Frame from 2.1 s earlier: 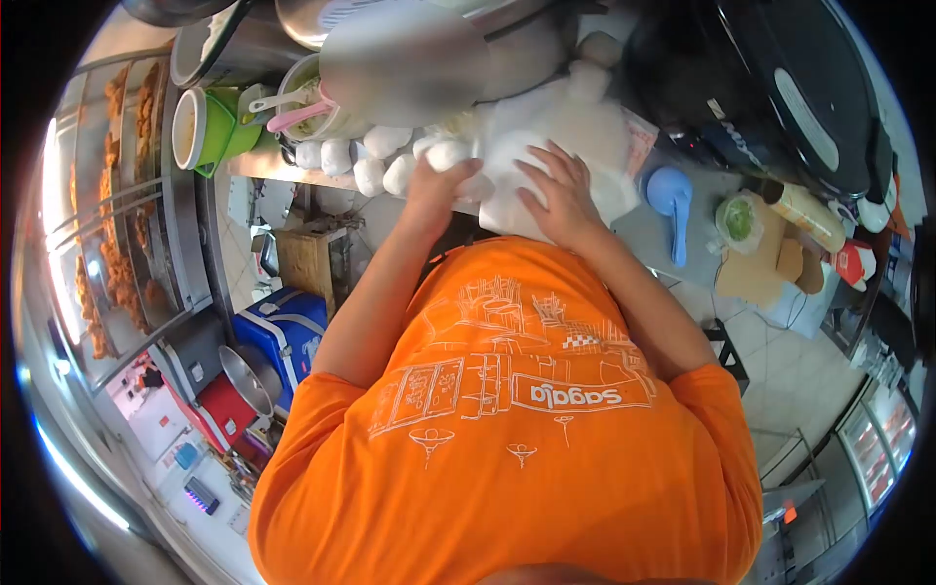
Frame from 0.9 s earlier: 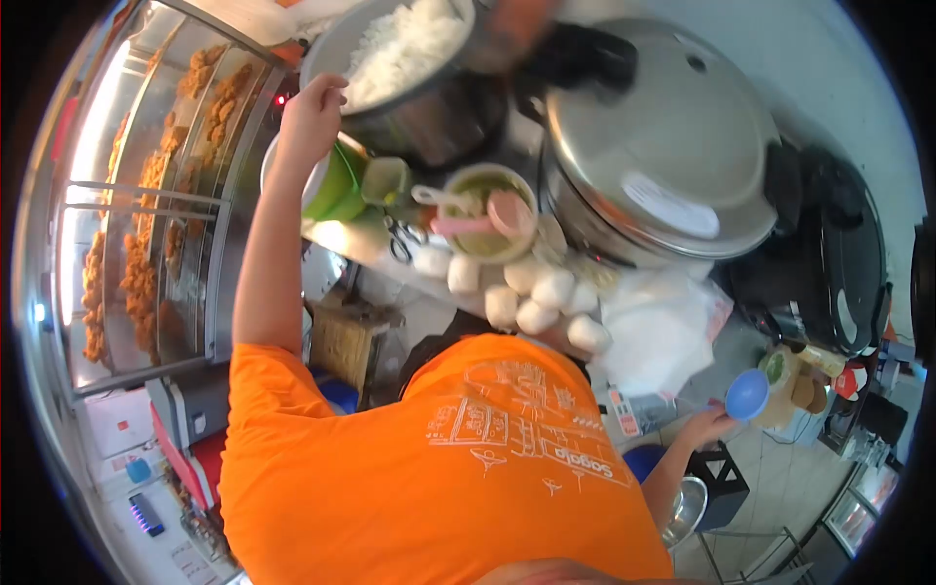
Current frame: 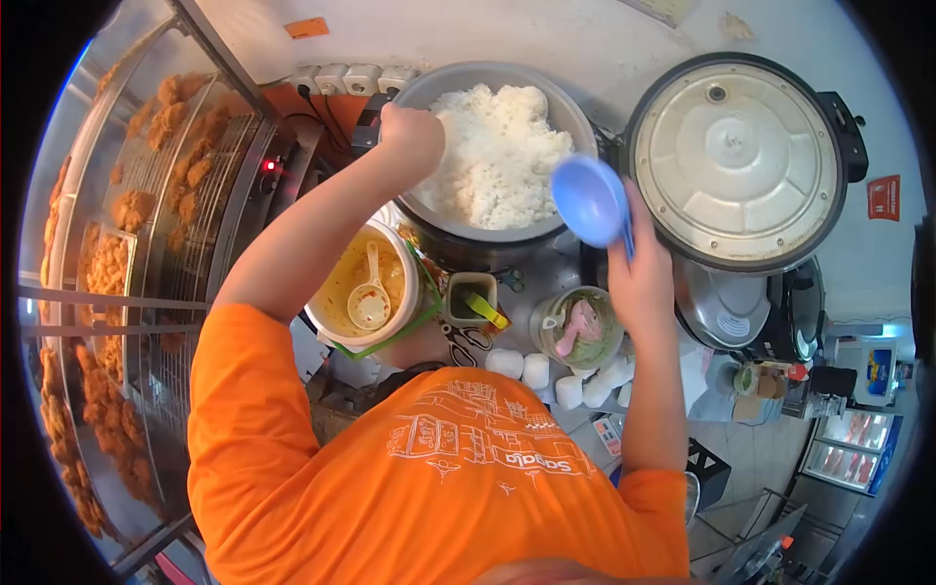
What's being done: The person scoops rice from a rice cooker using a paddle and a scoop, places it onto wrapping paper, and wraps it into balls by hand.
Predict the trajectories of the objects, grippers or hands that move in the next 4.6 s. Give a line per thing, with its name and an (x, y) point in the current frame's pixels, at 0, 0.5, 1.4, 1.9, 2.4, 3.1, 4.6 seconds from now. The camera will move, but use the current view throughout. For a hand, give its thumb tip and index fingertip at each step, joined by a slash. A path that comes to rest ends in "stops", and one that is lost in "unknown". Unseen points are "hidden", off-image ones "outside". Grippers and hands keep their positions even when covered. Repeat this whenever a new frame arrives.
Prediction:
blue plastic scoop: (594, 205) (480, 98) (425, 172) (480, 147) (533, 119) (624, 381) (736, 392)
white rice paddle: hidden (337, 178) (372, 207) (455, 127) (520, 94) hidden hidden
left hand: (414, 153)/(415, 150) (349, 208)/(361, 203) (382, 232)/(393, 214) (421, 150)/(411, 172) (496, 115)/(487, 133) (521, 196)/(509, 201) (650, 405)/(649, 400)
right hand: (617, 232)/(628, 185) (519, 106)/(511, 88) (463, 186)/(447, 186) (505, 167)/(500, 162) (524, 147)/(523, 133) (614, 398)/(601, 402) (671, 423)/(676, 405)

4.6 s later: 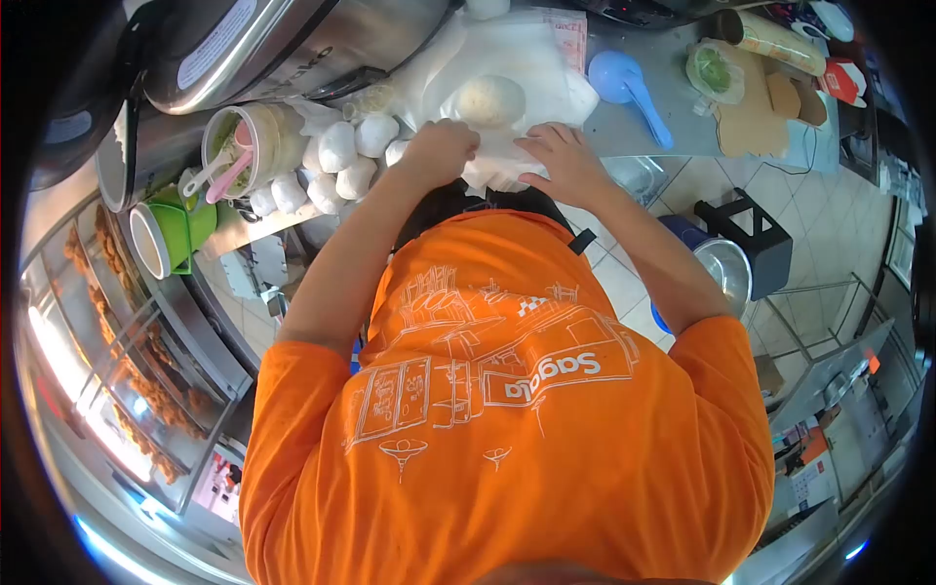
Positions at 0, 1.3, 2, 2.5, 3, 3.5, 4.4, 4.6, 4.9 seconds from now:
rice ball with white wrapping paper: (490, 105) (519, 127) (513, 121) (507, 82) (520, 127) (516, 120) (534, 121) (547, 107) (557, 102)
left hand: (469, 156)/(467, 149) (476, 173)/(484, 160) (485, 122)/(460, 119) (478, 82)/(488, 61) (477, 147)/(487, 139) (478, 131)/(477, 120) (526, 137)/(516, 134) (549, 132)/(521, 128) (555, 112)/(535, 84)
right hand: (528, 175)/(521, 140) (575, 174)/(567, 164) (555, 116)/(567, 110) (547, 81)/(529, 64) (561, 155)/(552, 146) (548, 136)/(552, 117) (533, 168)/(540, 145) (539, 168)/(543, 149) (561, 156)/(575, 119)

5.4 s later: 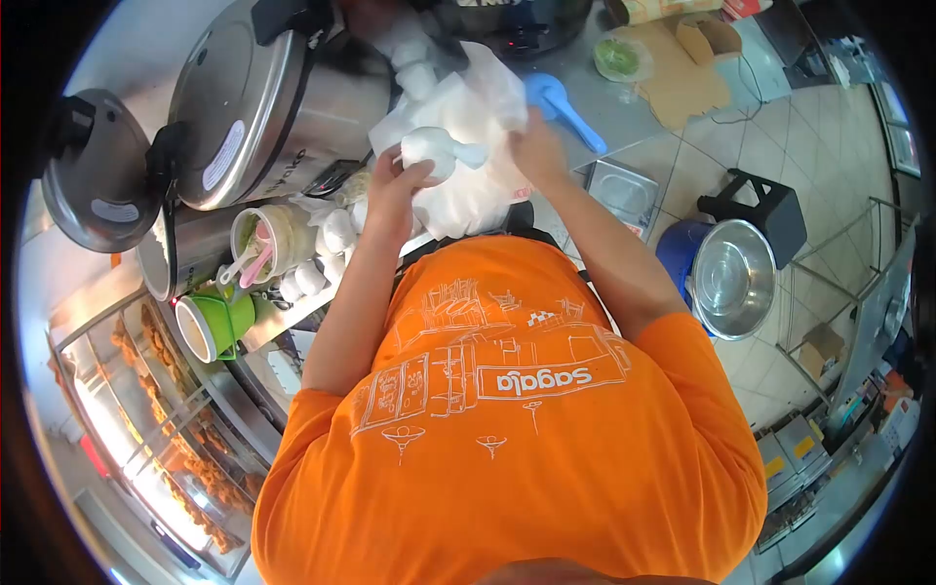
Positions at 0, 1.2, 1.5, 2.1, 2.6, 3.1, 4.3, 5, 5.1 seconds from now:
blue plastic scoop: (553, 101) (553, 101) (553, 101) (553, 101) (550, 101) (557, 94) (234, 279) (164, 222) (174, 227)
rice ball with white wrapping paper: (430, 152) (425, 129) (470, 131) (615, 107) (586, 89) stops
left hand: (424, 162)/(414, 144) (436, 144)/(404, 123) (479, 154)/(443, 116) (483, 180)/(478, 148) (475, 210)/(470, 174) (449, 213)/(442, 184) (176, 272)/(178, 268) (143, 295)/(144, 288) (142, 308)/(140, 301)
right hand: (512, 137)/(528, 112) (437, 168)/(449, 121) (462, 141)/(467, 125) (594, 97)/(616, 101) (567, 125)/(569, 100) (569, 121)/(573, 96) (205, 305)/(195, 282) (145, 249)/(138, 233) (151, 249)/(147, 233)

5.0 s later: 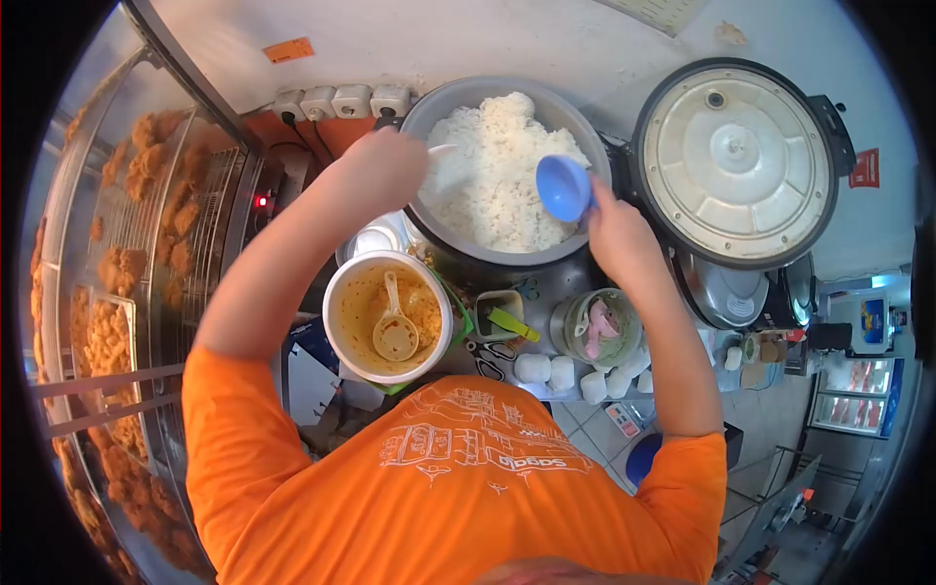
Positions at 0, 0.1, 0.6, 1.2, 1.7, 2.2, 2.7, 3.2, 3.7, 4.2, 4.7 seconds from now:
blue plastic scoop: (566, 190) (546, 200) (492, 170) (540, 173) (483, 138) (482, 104) (445, 202) (500, 123) (452, 216) (517, 185) (544, 160)
white rice paddle: (440, 152) (422, 165) (388, 229) (383, 232) (417, 232) (402, 237) (402, 238) (407, 239) (409, 237) (476, 175) (520, 127)
left hand: (392, 181)/(404, 174) (372, 193)/(383, 180) (393, 257)/(404, 252) (392, 264)/(403, 249) (414, 266)/(421, 247) (410, 266)/(424, 254) (415, 269)/(430, 276) (417, 275)/(432, 275) (421, 273)/(435, 274) (447, 214)/(447, 220) (493, 153)/(486, 182)
right hand: (600, 209)/(598, 175) (589, 212)/(575, 179) (527, 172)/(502, 145) (578, 158)/(550, 144) (519, 125)/(481, 113) (514, 121)/(502, 90) (480, 195)/(466, 187) (527, 130)/(514, 116) (487, 209)/(480, 204) (525, 210)/(519, 212) (542, 192)/(532, 187)

